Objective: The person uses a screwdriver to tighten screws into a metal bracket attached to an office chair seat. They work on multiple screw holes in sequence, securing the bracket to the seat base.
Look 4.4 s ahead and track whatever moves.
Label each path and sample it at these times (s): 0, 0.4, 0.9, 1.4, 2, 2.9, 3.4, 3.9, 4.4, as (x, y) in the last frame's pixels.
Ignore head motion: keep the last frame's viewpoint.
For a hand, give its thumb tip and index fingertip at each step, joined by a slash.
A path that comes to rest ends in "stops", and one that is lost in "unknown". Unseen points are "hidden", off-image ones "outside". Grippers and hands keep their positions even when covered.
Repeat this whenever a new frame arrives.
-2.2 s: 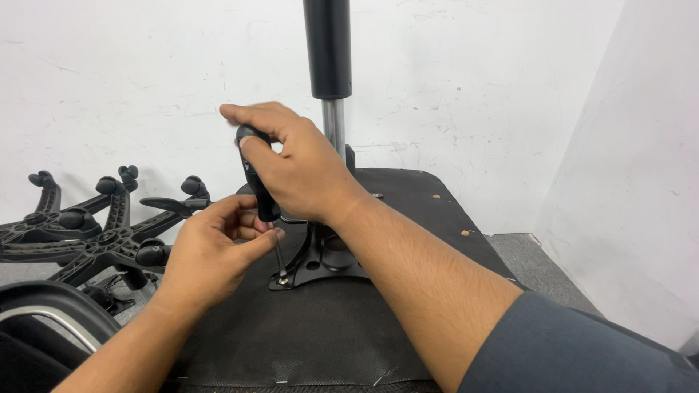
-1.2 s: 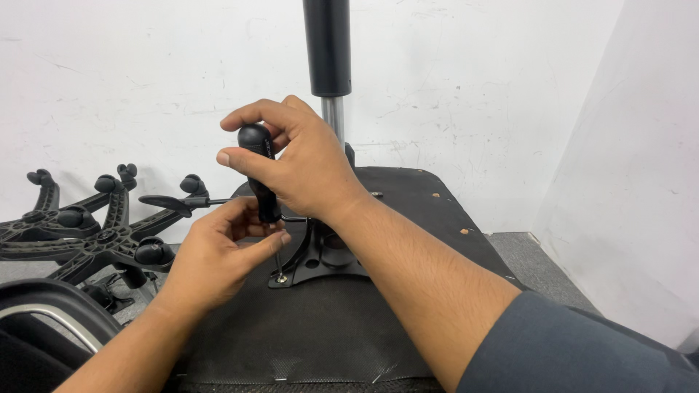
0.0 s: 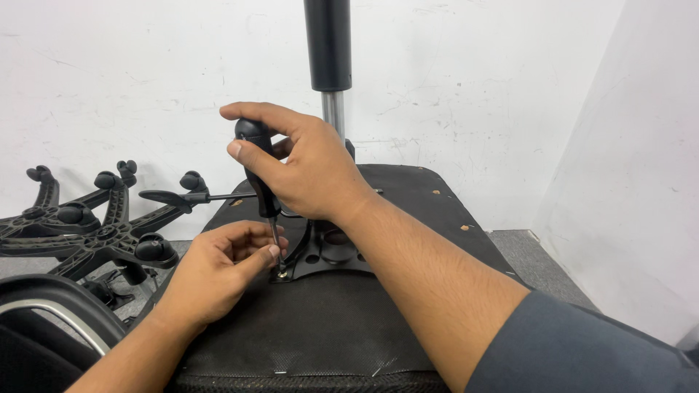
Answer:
right hand: (230, 149)/(224, 117) (228, 150)/(223, 116) (229, 149)/(228, 116) (239, 140)/(225, 119) (233, 149)/(216, 110) (232, 159)/(222, 123) (244, 146)/(224, 113) (224, 161)/(227, 133) (255, 155)/(224, 118)

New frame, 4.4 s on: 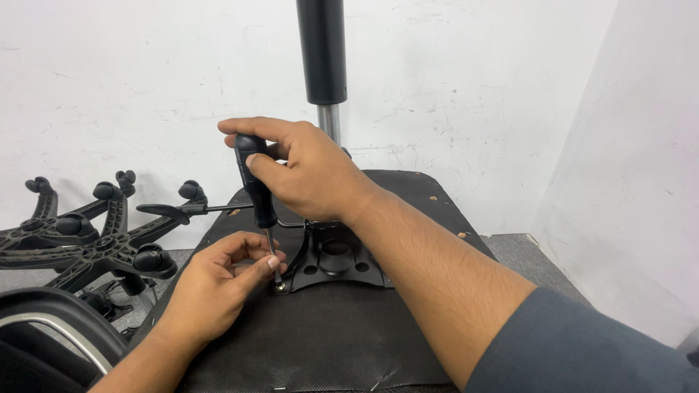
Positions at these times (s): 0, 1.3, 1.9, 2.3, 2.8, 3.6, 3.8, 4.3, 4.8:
right hand: (254, 162)/(222, 127) (236, 156)/(216, 119) (229, 165)/(222, 131) (248, 162)/(219, 125) (255, 160)/(222, 124) (258, 162)/(223, 125) (258, 161)/(223, 123) (245, 164)/(218, 129) (227, 170)/(227, 131)

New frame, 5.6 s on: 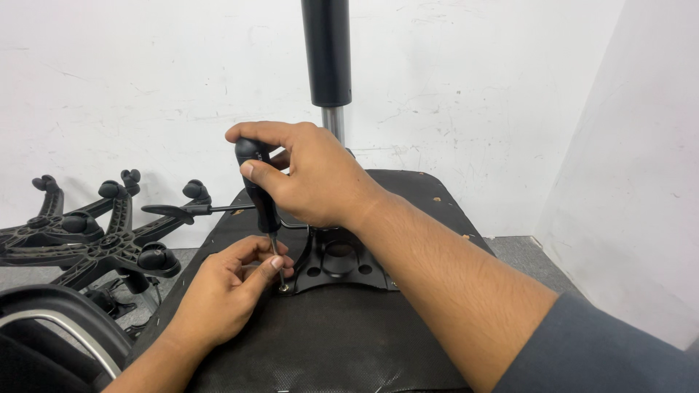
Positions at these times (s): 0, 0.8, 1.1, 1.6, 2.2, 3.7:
black-handled screwdriver: (266, 211) (266, 213) (266, 214) (270, 211) (381, 177) (421, 228)
left hand: (278, 260)/(287, 255) (287, 262)/(282, 262) (283, 264)/(283, 266) (284, 262)/(286, 260) (299, 272)/(291, 247) (236, 202)/(239, 219)
right hand: (243, 169)/(226, 137) (248, 171)/(226, 140) (238, 174)/(226, 140) (239, 166)/(237, 129) (381, 110)/(384, 98) (444, 183)/(434, 193)

